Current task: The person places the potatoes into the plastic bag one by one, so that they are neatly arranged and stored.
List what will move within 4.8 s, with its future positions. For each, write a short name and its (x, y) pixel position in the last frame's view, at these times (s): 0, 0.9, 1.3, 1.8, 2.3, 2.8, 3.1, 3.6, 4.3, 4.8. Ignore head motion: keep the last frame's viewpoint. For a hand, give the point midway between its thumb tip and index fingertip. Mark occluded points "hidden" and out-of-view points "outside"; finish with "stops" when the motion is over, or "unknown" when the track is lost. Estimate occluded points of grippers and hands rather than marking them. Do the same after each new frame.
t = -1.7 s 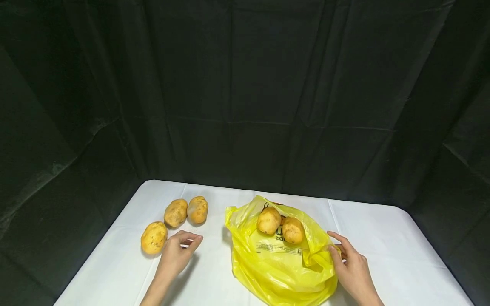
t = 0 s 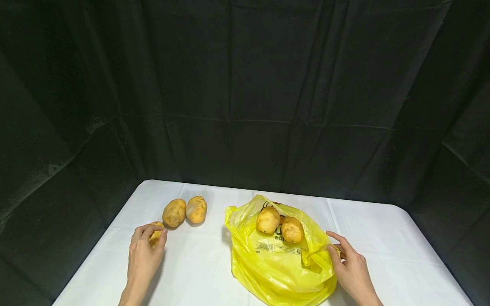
yellow potato: (154, 236) (154, 236) (154, 238) (156, 238) (159, 239) (163, 240) (165, 240) (161, 240) (165, 238) (177, 239)
left hand: (177, 227) (163, 225) (163, 224) (163, 225) (171, 229) (173, 230) (177, 228) (176, 228) (178, 227) (189, 228)

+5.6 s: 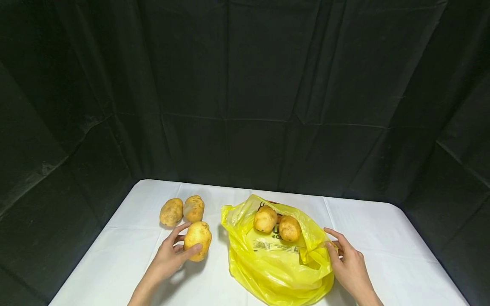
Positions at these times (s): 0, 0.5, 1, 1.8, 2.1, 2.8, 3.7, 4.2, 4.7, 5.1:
yellow potato: (198, 241) (207, 245) (220, 245) (244, 242) (251, 242) (263, 241) (279, 247) (286, 250) (293, 250) (296, 252)
left hand: (209, 229) (218, 232) (230, 232) (252, 230) (258, 230) (269, 229) (285, 235) (293, 238) (298, 240) (302, 243)

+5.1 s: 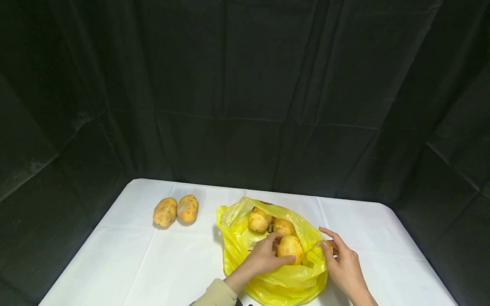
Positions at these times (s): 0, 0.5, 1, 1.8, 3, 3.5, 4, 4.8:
left hand: (296, 242) (298, 244) (299, 244) (283, 231) (216, 208) (208, 205) (206, 203) (204, 203)

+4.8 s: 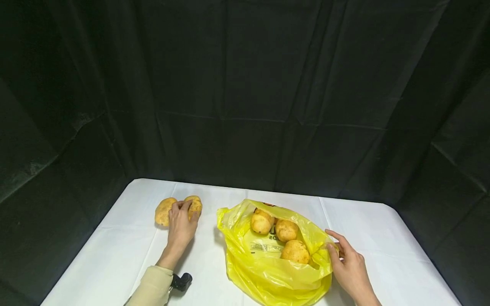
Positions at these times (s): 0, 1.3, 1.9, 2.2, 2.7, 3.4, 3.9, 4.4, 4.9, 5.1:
potato with gray patch: (192, 209) (200, 209) (201, 209) (199, 209) (205, 211) (219, 214) (223, 219) (230, 226) (238, 232) (242, 233)
left hand: (205, 204) (211, 201) (211, 201) (210, 202) (215, 203) (227, 205) (231, 209) (238, 215) (246, 220) (250, 221)

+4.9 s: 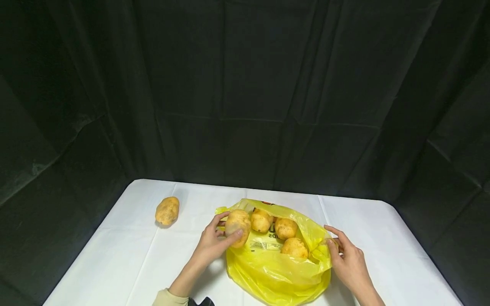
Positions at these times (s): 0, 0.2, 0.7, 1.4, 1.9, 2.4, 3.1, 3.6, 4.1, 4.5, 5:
potato with gray patch: (237, 229) (241, 230) (250, 234) (259, 237) (263, 242) stops
left hand: (245, 218) (249, 218) (258, 222) (266, 226) (271, 230) (273, 233) stops

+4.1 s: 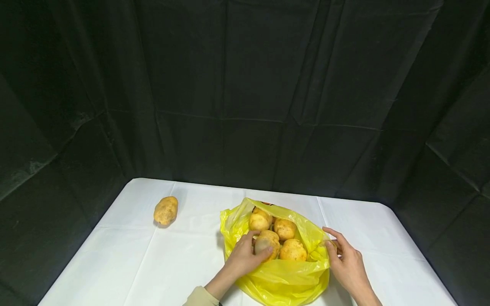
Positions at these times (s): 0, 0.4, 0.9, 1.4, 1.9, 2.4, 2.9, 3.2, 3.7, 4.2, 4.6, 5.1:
left hand: (274, 235) (274, 235) (273, 237) (275, 238) (254, 222) (217, 212) (190, 210) (183, 210) (177, 204) (174, 204) (173, 204) (179, 204)

